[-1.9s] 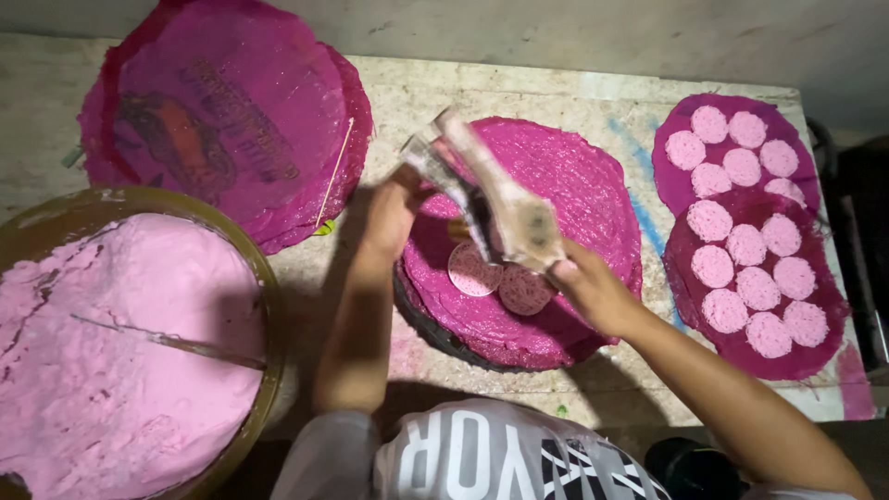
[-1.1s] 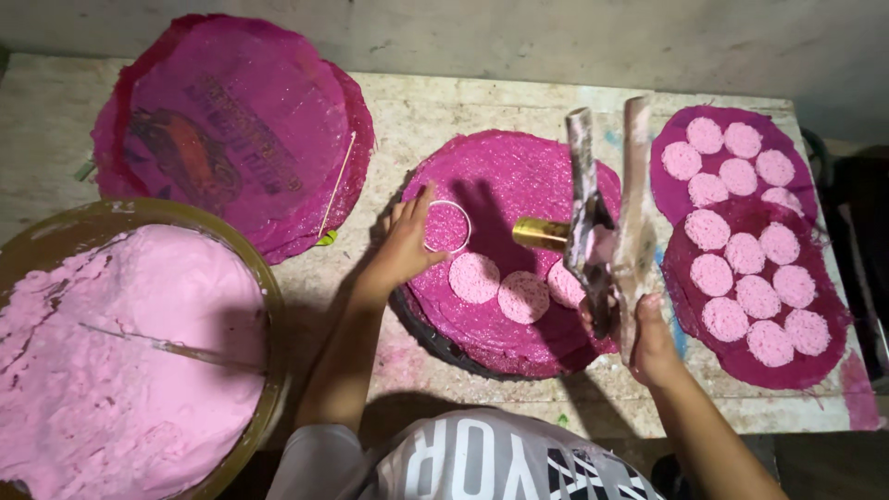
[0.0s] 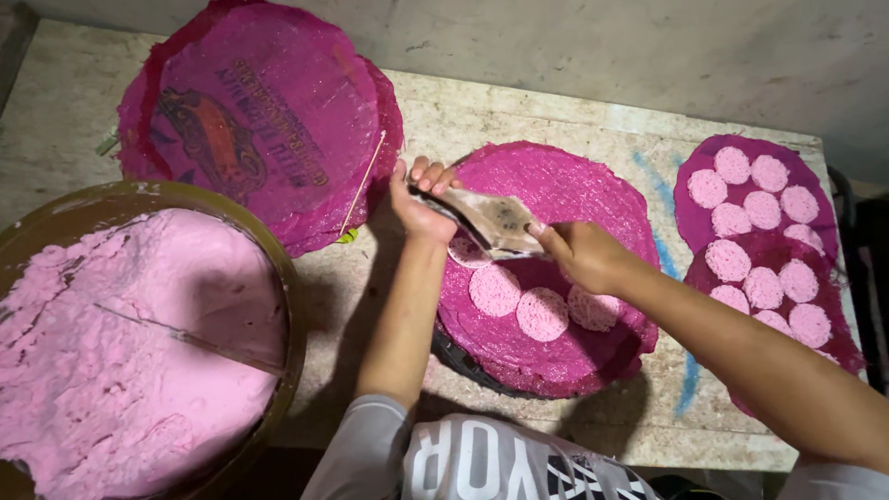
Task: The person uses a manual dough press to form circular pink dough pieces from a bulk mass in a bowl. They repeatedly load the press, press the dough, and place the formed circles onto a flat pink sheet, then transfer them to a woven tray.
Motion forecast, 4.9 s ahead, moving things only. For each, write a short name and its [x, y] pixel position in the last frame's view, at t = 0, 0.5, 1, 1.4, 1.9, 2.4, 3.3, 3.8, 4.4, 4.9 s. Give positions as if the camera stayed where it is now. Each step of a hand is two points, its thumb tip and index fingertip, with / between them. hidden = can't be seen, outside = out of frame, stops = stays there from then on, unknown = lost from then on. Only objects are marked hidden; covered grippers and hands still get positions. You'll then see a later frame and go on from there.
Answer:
wooden dough press with brass nozzle: [497, 225] [484, 222] [497, 212] [493, 212] [571, 213] [707, 327] outside outside outside outside
small white ring mold: [469, 250] [469, 250] [469, 250] [469, 250] [469, 250] [473, 241] [510, 187] stops
knife with wooden handle: [192, 340] [192, 340] [192, 340] [192, 340] [192, 340] [192, 340] [192, 340] [192, 340] [167, 331] [175, 273]
left hand: [397, 159]/[414, 179] [387, 142]/[407, 166] [398, 133]/[416, 156] [412, 159]/[449, 189] [435, 253]/[430, 207] [466, 277]/[477, 199] outside outside outside outside
right hand: [535, 225]/[550, 260] [523, 228]/[535, 259] [530, 214]/[545, 244] [536, 229]/[541, 253] [606, 248]/[573, 257] [711, 381]/[654, 377] outside outside [185, 374]/[199, 310] [204, 300]/[193, 270]

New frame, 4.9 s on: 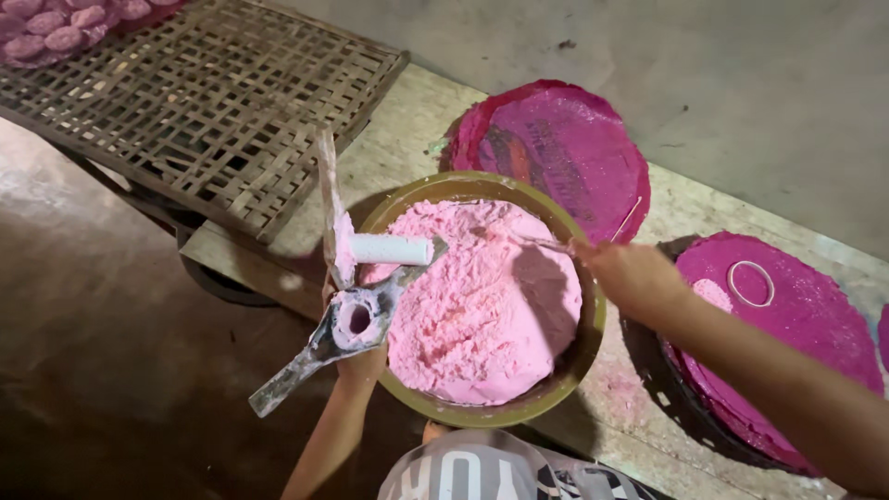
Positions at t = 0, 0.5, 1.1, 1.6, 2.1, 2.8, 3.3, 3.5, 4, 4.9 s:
wooden dough press with brass nozzle: [356, 292] [359, 272] [446, 262] [417, 260] [433, 261] [437, 256] [445, 257] [439, 268] [451, 248] [383, 221]
knife with wooden handle: [545, 244] [532, 297] [555, 261] [532, 286] [526, 286] [500, 278] [501, 278] [510, 302] [490, 280] [479, 245]
left hand: [388, 309]/[378, 300] [397, 295]/[378, 274] [466, 300]/[440, 225] [434, 276]/[430, 242] [434, 268]/[424, 209] [449, 292]/[440, 277] [454, 279]/[452, 220] [442, 290]/[449, 229] [460, 284]/[444, 219] [414, 226]/[405, 206]
right hand: [600, 264]/[584, 243] [585, 318]/[546, 295] [596, 270]/[567, 254] [610, 312]/[569, 272] [589, 322]/[547, 288] [549, 299]/[525, 280] [550, 310]/[533, 286] [545, 323]/[519, 294] [530, 295]/[520, 279] [536, 286]/[514, 252]

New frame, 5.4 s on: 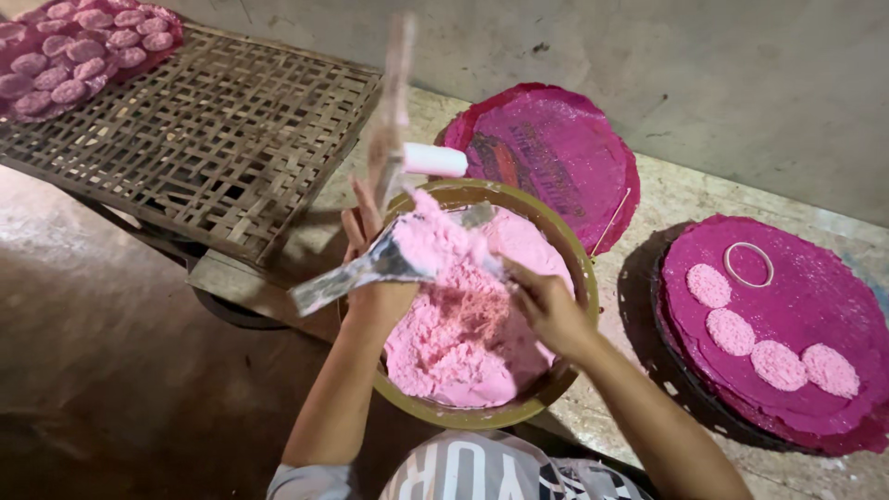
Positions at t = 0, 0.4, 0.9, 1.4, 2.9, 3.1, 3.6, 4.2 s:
wooden dough press with brass nozzle: [392, 229] [389, 218] [384, 202] [711, 344] outside outside outside outside
knife with wooden handle: [483, 261] [491, 274] [502, 275] [489, 311] stops
round pink mesh sheets on black basket: [771, 331] [771, 331] [771, 331] [771, 331] [732, 335] [761, 319] [786, 308] [750, 322]
left hand: [424, 242]/[405, 209] [407, 239]/[398, 206] [414, 232]/[404, 218] [668, 420]/[688, 388] [653, 265]/[646, 258] [667, 314]/[661, 299] [709, 325]/[722, 285] [670, 348]/[672, 347]
right hand: [516, 297]/[497, 264] [512, 311]/[488, 275] [543, 310]/[523, 269] [884, 363]/[801, 262] outside/[886, 449] outside/[881, 433] outside/[852, 407] outside/[874, 427]

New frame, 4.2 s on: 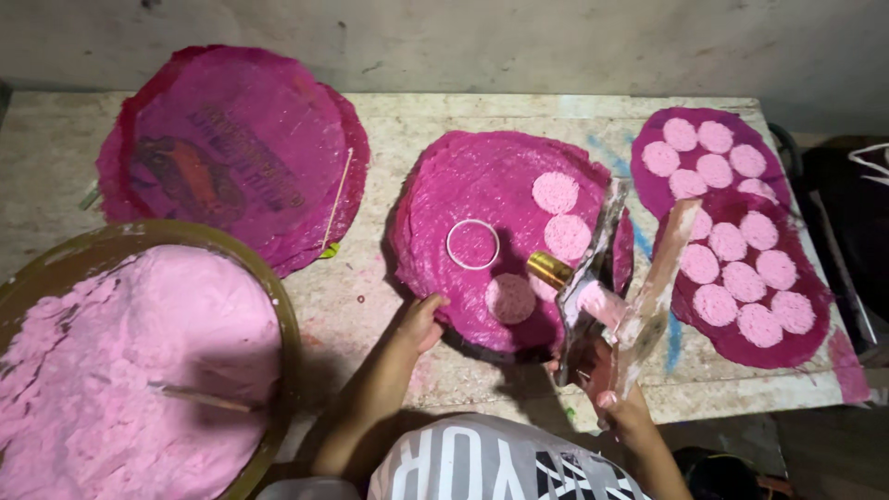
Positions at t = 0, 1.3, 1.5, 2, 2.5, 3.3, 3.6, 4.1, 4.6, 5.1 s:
wooden dough press with brass nozzle: [606, 306] [508, 316] [524, 271] [480, 256] [477, 239] [481, 236] [514, 217] [591, 223] [531, 232] [454, 202]
small white ring mold: [472, 244] [472, 244] [472, 244] [472, 244] [472, 244] [472, 244] [472, 244] [457, 243] [447, 232] [447, 232]
left hand: [446, 297]/[448, 295] [396, 217]/[464, 198] [410, 189]/[446, 181] [369, 196]/[390, 198] [371, 169]/[396, 179] [379, 172]/[401, 181] [446, 263]/[429, 213] [460, 276]/[446, 202] [432, 170]/[446, 159] [338, 142]/[370, 157]
right hand: [603, 398]/[592, 330] [570, 327]/[541, 362] [587, 273]/[560, 310] [518, 254]/[536, 314] [513, 254]/[523, 283] [516, 249]/[526, 270] [563, 250]/[528, 270] [639, 268]/[575, 258] [571, 253]/[550, 292] [488, 199]/[509, 236]

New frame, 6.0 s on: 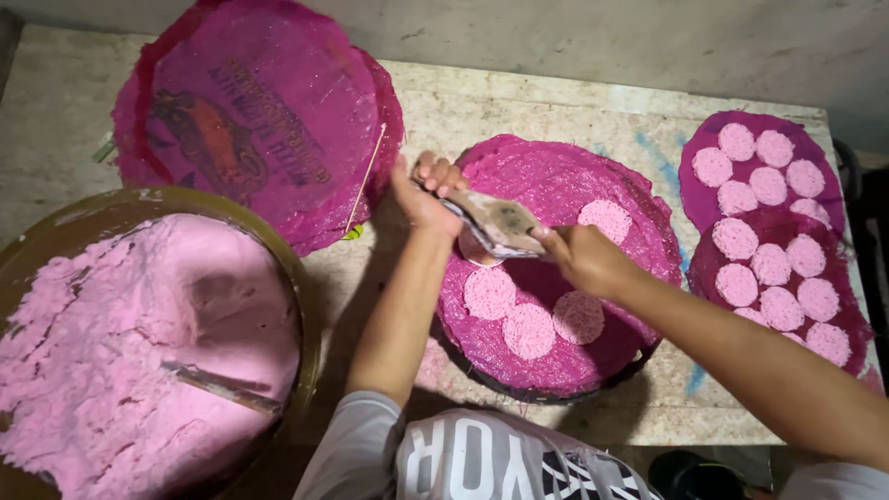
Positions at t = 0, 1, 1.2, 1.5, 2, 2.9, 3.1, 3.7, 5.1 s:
wooden dough press with brass nozzle: [500, 226] outside outside outside outside [117, 375] [26, 351] outside outside
knife with wooden handle: [201, 379] [201, 379] [201, 379] [201, 379] [176, 363] [137, 440] [158, 406] [93, 362] [75, 459]
left hand: [397, 153]/[422, 176] outside outside outside outside [130, 403]/[129, 370] [44, 393]/[43, 360] outside [19, 437]/[6, 377]
right hand: [538, 228]/[550, 260] outside outside outside [204, 406]/[165, 364] outside/[43, 482] outside/[108, 443] [139, 447]/[80, 410] outside/[36, 498]

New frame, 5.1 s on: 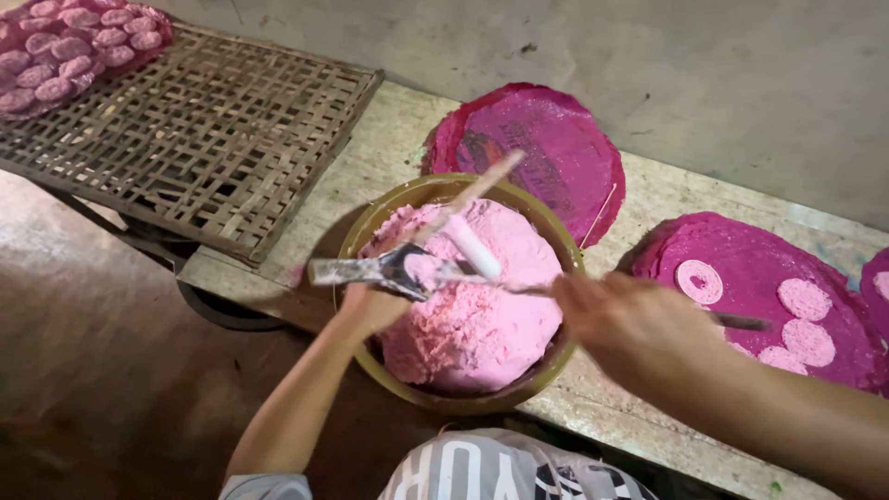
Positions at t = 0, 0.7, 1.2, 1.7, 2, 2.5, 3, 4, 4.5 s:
wooden dough press with brass nozzle: [420, 258] [399, 233] [400, 218] [344, 201] [515, 284] [743, 458] [847, 357] [769, 245] [769, 258]
knife with wooden handle: [535, 289] [472, 262] [473, 290] [502, 272] [490, 279] [472, 289] stops
left hand: [435, 291]/[430, 253] [410, 239]/[386, 206] [427, 237]/[395, 192] [378, 239]/[375, 226] [494, 337]/[515, 319] [679, 466]/[693, 438] [871, 399]/[847, 352] [698, 171]/[718, 181] [682, 235]/[663, 243]
right hand: [579, 313]/[559, 284] [512, 295]/[489, 264] [500, 318]/[483, 285] [528, 314]/[513, 274] [614, 263]/[593, 202] [847, 486]/outside outside/[838, 399] [807, 268]/[796, 312] [828, 282]/[782, 316]

